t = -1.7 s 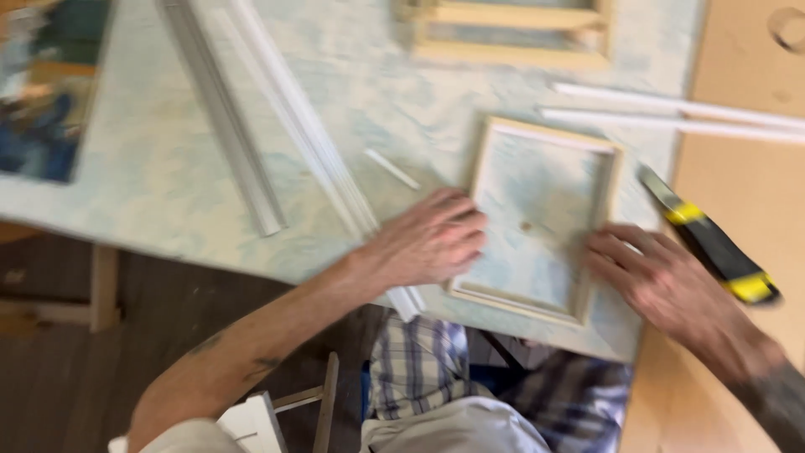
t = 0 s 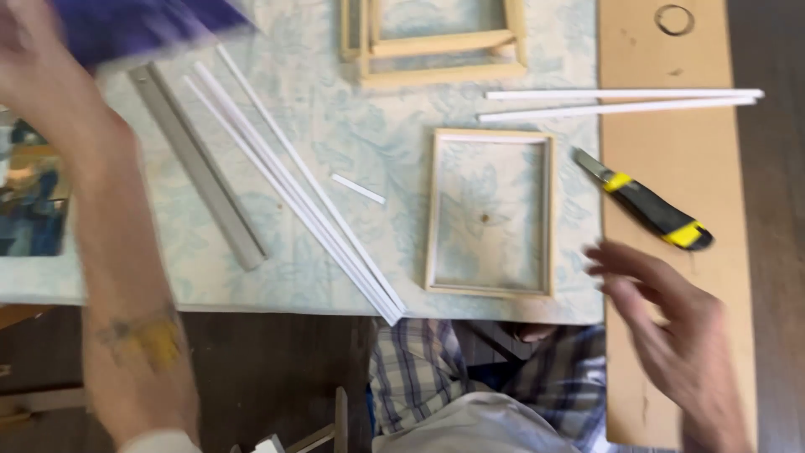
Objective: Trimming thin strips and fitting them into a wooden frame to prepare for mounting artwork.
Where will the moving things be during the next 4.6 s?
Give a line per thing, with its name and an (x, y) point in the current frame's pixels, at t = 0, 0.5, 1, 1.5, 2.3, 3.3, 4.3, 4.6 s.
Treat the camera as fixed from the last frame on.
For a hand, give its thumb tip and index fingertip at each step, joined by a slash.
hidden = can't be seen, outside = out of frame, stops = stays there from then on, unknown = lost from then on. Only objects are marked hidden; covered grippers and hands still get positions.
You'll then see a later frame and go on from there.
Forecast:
purple and green painting: (145, 19) (499, 222) (490, 215) (491, 209) (491, 208) (497, 208) (487, 214) (492, 217)
left hand: outside (448, 266)/(435, 228) (469, 269)/(438, 221) (468, 296)/(437, 224) (460, 292)/(439, 229) (445, 286)/(439, 232) (425, 277)/(450, 163) (427, 276)/(451, 162)
right hand: (607, 283)/(592, 255) (574, 275)/(576, 239) (560, 264)/(561, 231) (559, 260)/(560, 229) (548, 262)/(545, 233) (549, 293)/(548, 230) (538, 282)/(521, 168) (540, 280)/(524, 167)

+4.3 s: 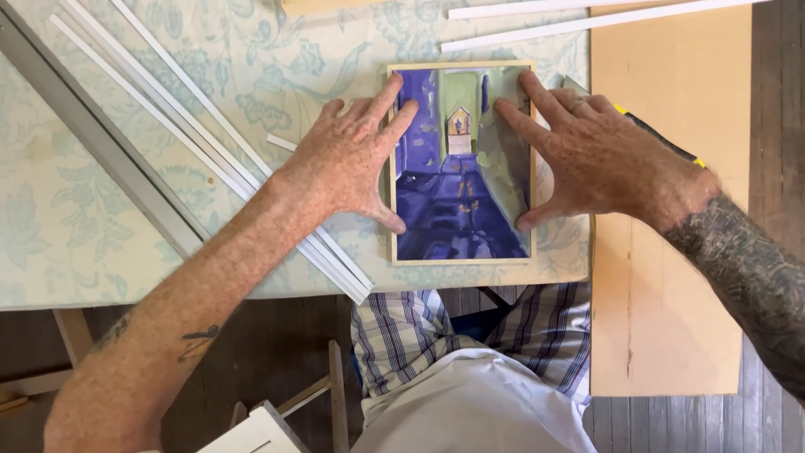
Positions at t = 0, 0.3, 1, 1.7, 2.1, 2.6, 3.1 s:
small light wooden frame: (460, 162) (460, 162) (466, 165) (432, 175) outside outside outside
purple and green painting: (460, 164) (466, 167) (466, 169) (425, 181) outside outside outside
left hand: (397, 240)/(414, 101) (398, 239)/(415, 99) (407, 267)/(412, 135) (420, 261)/(377, 185) outside outside outside
right hand: (523, 235)/(500, 100) (525, 233)/(503, 99) (522, 262)/(511, 136) (513, 272)/(523, 186) outside outside outside

